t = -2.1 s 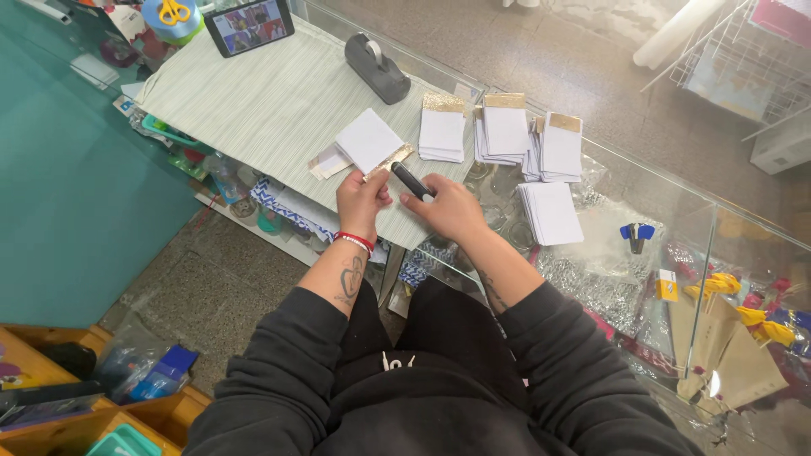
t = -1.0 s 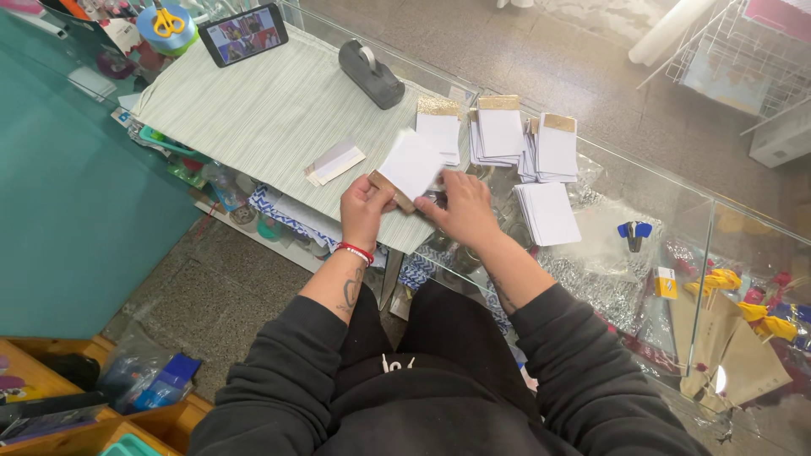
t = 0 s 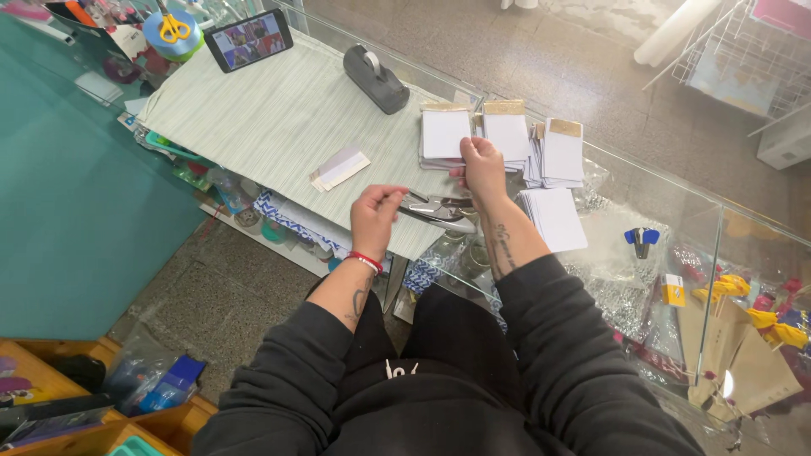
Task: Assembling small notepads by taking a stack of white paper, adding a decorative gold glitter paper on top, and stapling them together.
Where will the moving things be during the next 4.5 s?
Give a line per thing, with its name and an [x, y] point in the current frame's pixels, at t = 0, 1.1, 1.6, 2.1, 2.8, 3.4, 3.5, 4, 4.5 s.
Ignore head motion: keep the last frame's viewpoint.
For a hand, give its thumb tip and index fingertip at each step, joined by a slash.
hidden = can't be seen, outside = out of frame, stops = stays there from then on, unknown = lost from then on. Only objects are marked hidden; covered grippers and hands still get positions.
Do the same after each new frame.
small stack of white paper sheets: [556, 219] [556, 219] [556, 219] [556, 219] [556, 219] [557, 208] [557, 208] [557, 209] [565, 206]
left hand: [400, 194]/[405, 189] [407, 202]/[413, 200] [409, 204]/[415, 202] [425, 216]/[428, 214] stops
right hand: [467, 139]/[463, 143] [454, 153]/[453, 148] [450, 153]/[453, 144] [512, 199]/[519, 183] [534, 234]/[553, 224] [532, 234]/[561, 210] [533, 233]/[563, 208] [531, 229]/[568, 204] [541, 221]/[581, 196]

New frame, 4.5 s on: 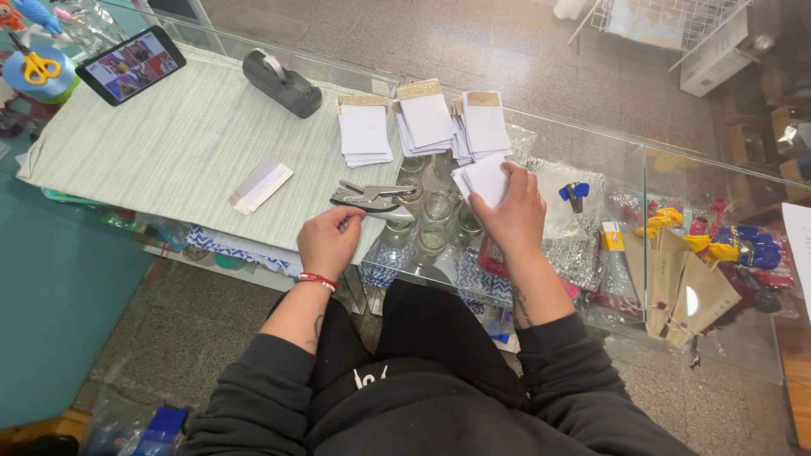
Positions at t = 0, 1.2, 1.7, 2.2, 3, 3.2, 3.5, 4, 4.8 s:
small stack of white paper sheets: [485, 181] [482, 183] [485, 182] [437, 194] [334, 212] [334, 212] [332, 207] stops
left hand: [354, 221]/[363, 218] [354, 221]/[363, 217] [355, 221]/[363, 218] [352, 213]/[362, 208] [333, 212]/[330, 200] [336, 212]/[332, 197] [327, 207]/[323, 190] [327, 206]/[327, 193] [331, 207]/[326, 196]
right hand: [473, 198]/[506, 165] [470, 204]/[502, 166] [471, 205]/[512, 154] [439, 186]/[448, 164] [361, 220]/[357, 200] [366, 220]/[366, 185] [455, 191]/[448, 179] [471, 201]/[486, 185] [530, 172]/[532, 138]

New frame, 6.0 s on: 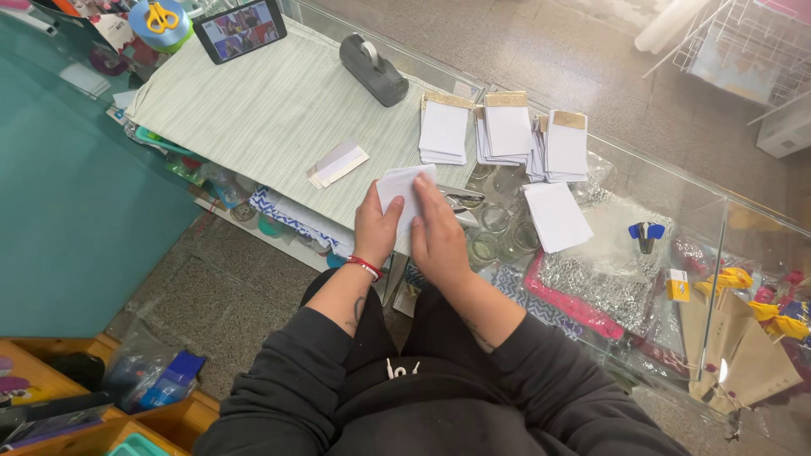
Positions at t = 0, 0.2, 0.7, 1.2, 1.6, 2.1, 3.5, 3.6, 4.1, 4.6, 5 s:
folded paper strip with purple print: [337, 161] [337, 161] [337, 161] [337, 161] [337, 161] [337, 161] [341, 156] [341, 155] [378, 154] [397, 175] [406, 179]
left hand: [401, 199]/[398, 189] [398, 196]/[397, 187] [399, 199]/[398, 191] [392, 199]/[398, 188] [393, 197]/[397, 189] [395, 203]/[395, 194] [330, 157]/[326, 153] [330, 153]/[327, 153] [364, 150]/[364, 152] [386, 173]/[387, 175] [403, 193]/[396, 190]
right hand: [419, 219]/[415, 182] [422, 219]/[453, 175] [420, 207]/[417, 197] [421, 209]/[425, 179] [428, 206]/[426, 202] [419, 209]/[422, 188] [421, 211]/[421, 188] [422, 211]/[420, 189] [422, 213]/[422, 185] [422, 215]/[427, 177] [424, 215]/[431, 174]

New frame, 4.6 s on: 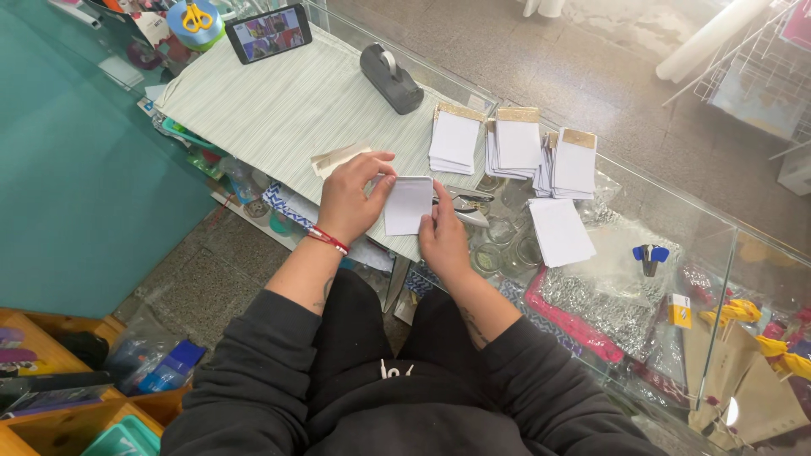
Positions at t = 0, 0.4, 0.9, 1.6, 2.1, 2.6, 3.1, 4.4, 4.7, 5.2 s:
metal plier stapler with black handle: [464, 204] [464, 204] [464, 204] [464, 204] [464, 204] [464, 204] [464, 204] [464, 204] [464, 204] [437, 199]
small stack of white paper sheets: [408, 206] [410, 210] [408, 211] [407, 212] [410, 209] [430, 191] [428, 191] [441, 191] [423, 175] [397, 153]
folded paper strip with purple print: [403, 179] [412, 183] [408, 187] [407, 189] [398, 189] [400, 190] [398, 190] [415, 200] [417, 204] [405, 180]
left hand: [393, 176]/[394, 178] [408, 196]/[401, 193] [399, 187]/[408, 176] [406, 187]/[406, 181] [403, 189]/[399, 186] [405, 179]/[405, 184] [404, 177]/[404, 180] [414, 189]/[419, 188] [413, 204]/[408, 200] [401, 185]/[396, 183]
right hand: [426, 220]/[434, 183] [428, 220]/[437, 181] [425, 218]/[422, 193] [425, 219]/[420, 197] [429, 215]/[435, 181] [432, 203]/[413, 227] [430, 205]/[414, 226] [418, 212]/[417, 226] [435, 205]/[431, 208] [427, 217]/[453, 179]

